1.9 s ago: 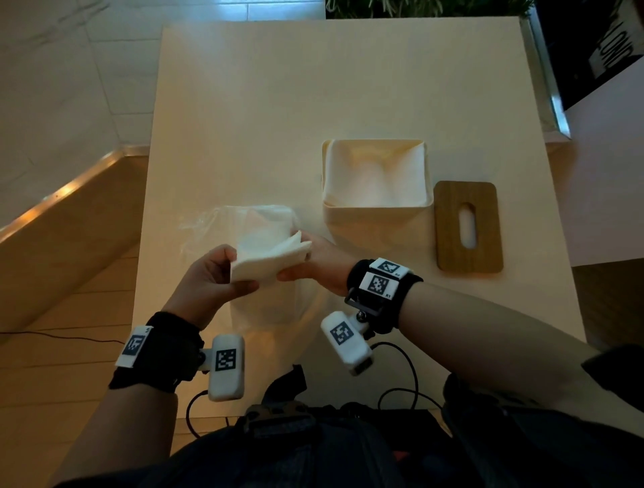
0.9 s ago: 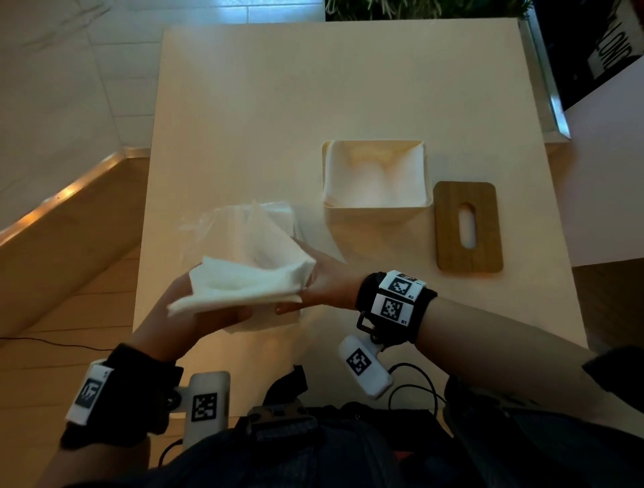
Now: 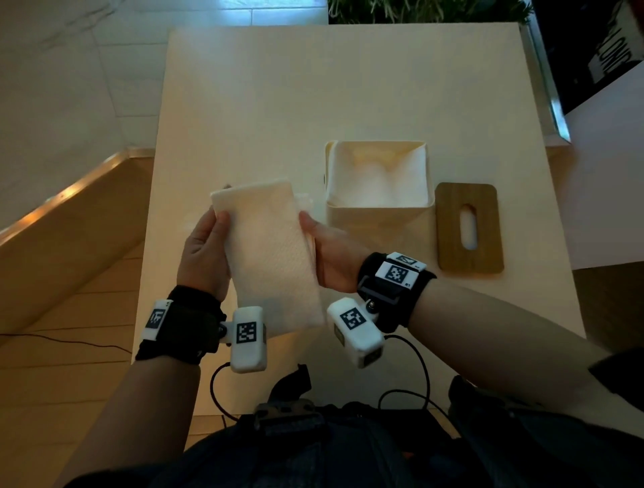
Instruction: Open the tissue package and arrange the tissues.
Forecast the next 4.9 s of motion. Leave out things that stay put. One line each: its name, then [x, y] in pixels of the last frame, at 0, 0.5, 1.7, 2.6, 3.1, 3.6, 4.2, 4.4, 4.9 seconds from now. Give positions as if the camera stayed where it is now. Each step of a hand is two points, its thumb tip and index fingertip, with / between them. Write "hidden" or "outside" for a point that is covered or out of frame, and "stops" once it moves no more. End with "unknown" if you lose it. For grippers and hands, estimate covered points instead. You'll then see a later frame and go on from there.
bunch of folded white tissues: [268, 254] [268, 249] [278, 251] [239, 252] [202, 246] [167, 240] [183, 255] [189, 262] [186, 263]
single white tissue sheet: hidden hidden [308, 219] [309, 243] [290, 242] [276, 268] [251, 266] [251, 266] [264, 268]
left hand: [223, 214]/[235, 195] [245, 224]/[250, 221] [276, 237]/[258, 236] [214, 246]/[236, 238] unknown
right hand: [300, 214]/[275, 234] [308, 222]/[279, 233] [278, 240]/[280, 227] [315, 215]/[315, 203] [317, 219]/[320, 207] [307, 231]/[299, 210] [254, 241]/[248, 224] [267, 264]/[272, 248] [279, 262]/[299, 227]

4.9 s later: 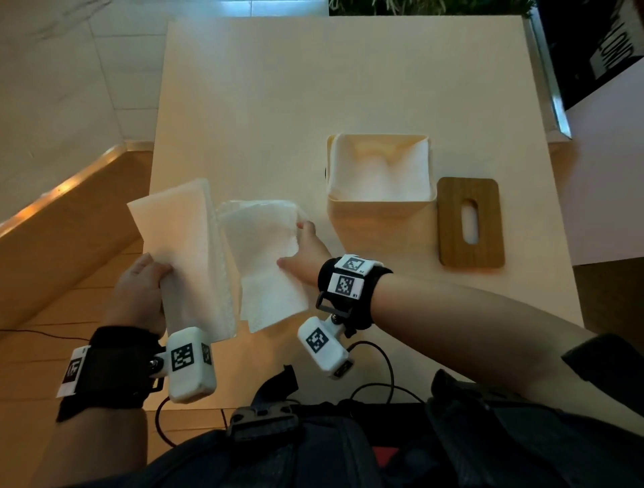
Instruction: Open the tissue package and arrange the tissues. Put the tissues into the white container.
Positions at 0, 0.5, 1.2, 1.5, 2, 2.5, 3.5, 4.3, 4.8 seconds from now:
bunch of folded white tissues: [187, 257] [216, 268] [216, 270] [209, 266] [271, 183] [386, 164] stops
single white tissue sheet: [266, 262] [270, 249] [269, 253] [266, 253] [266, 253] hidden hidden hidden hidden
left hand: [172, 260]/[186, 254] [194, 266]/[207, 258] [195, 264]/[208, 255] [187, 262]/[200, 255] [238, 196]/[246, 170] [337, 160]/[328, 149] [364, 172]/[378, 143] [332, 158]/[330, 154] [335, 172]/[351, 166]
right hand: [281, 256]/[300, 221] [285, 274]/[291, 207] [283, 288]/[277, 255] [289, 255]/[281, 257] [328, 199]/[303, 219] [423, 173]/[410, 157] [412, 156]/[408, 132] [435, 153]/[426, 135] [429, 161]/[413, 155]

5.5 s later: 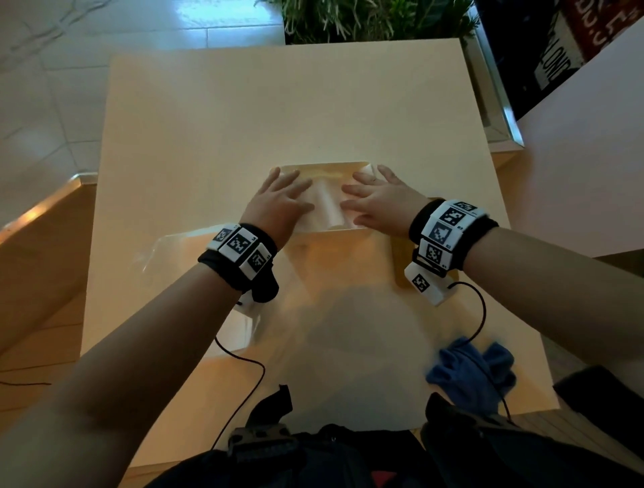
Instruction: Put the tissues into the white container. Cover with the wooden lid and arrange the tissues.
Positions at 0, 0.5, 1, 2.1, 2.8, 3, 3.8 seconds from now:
slotted wooden lid: [404, 257] [421, 243] [425, 229] [322, 190] stops
left hand: [296, 209]/[313, 206] [313, 216]/[325, 208] [281, 216]/[285, 212] [274, 190]/[255, 175] [273, 187]/[269, 175] [274, 185]/[266, 171] [277, 189]/[270, 170]
right hand: [358, 220]/[344, 205] [424, 214]/[424, 201] [403, 254]/[420, 228] [349, 198]/[347, 191] [374, 183]/[372, 164] [377, 182]/[377, 160] [372, 187]/[379, 162]

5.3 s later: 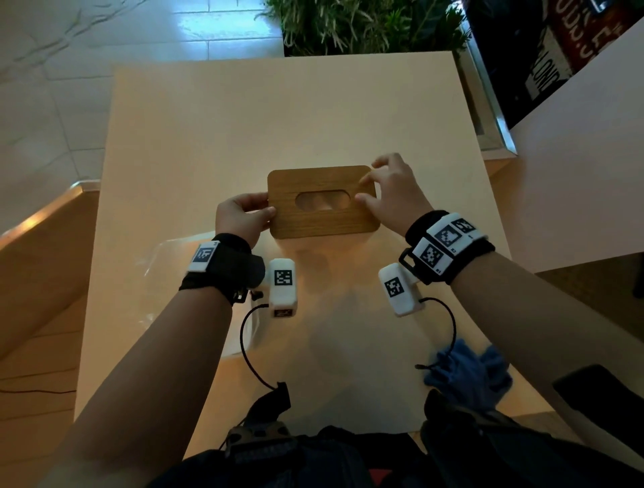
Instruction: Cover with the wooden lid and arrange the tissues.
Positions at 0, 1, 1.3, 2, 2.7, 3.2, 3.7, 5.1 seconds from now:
left hand: [271, 209]/[269, 195] [274, 207]/[271, 193] [279, 207]/[277, 191] [279, 207]/[277, 191] [281, 208]/[279, 193] [281, 209]/[280, 189] [282, 208]/[279, 187] [281, 208]/[284, 185]
right hand: [358, 193]/[362, 181] [322, 202]/[325, 208] [311, 204]/[323, 221] [326, 202]/[322, 205] [338, 196]/[336, 199] [333, 197]/[337, 195] [333, 194]/[328, 190] [339, 198]/[337, 188]

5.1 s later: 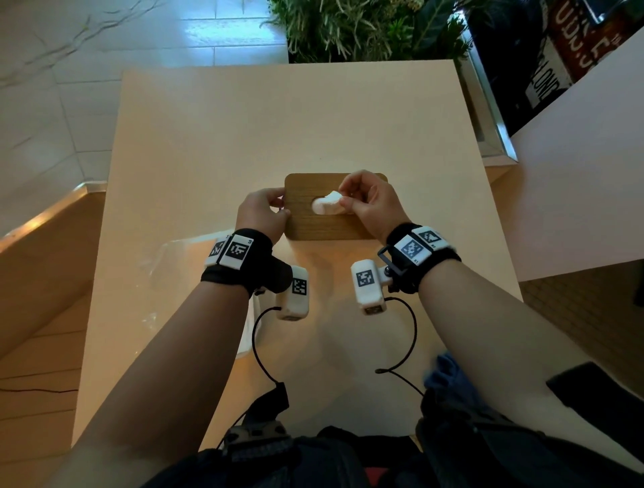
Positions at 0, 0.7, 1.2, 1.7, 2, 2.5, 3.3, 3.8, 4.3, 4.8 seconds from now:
left hand: [284, 211]/[288, 188] [283, 211]/[288, 191] [283, 211]/[289, 191] [284, 211]/[289, 192] [282, 218]/[278, 204] [280, 220]/[278, 210] [313, 218]/[318, 200] [278, 222]/[276, 212] stops
right hand: [341, 201]/[339, 191] [351, 209]/[353, 209] [343, 189]/[340, 189] [343, 191]/[345, 177] [409, 191]/[409, 174] [374, 214]/[383, 184] [349, 204]/[347, 197] [380, 205]/[383, 196] [379, 204]/[380, 196] [378, 210]/[382, 203]

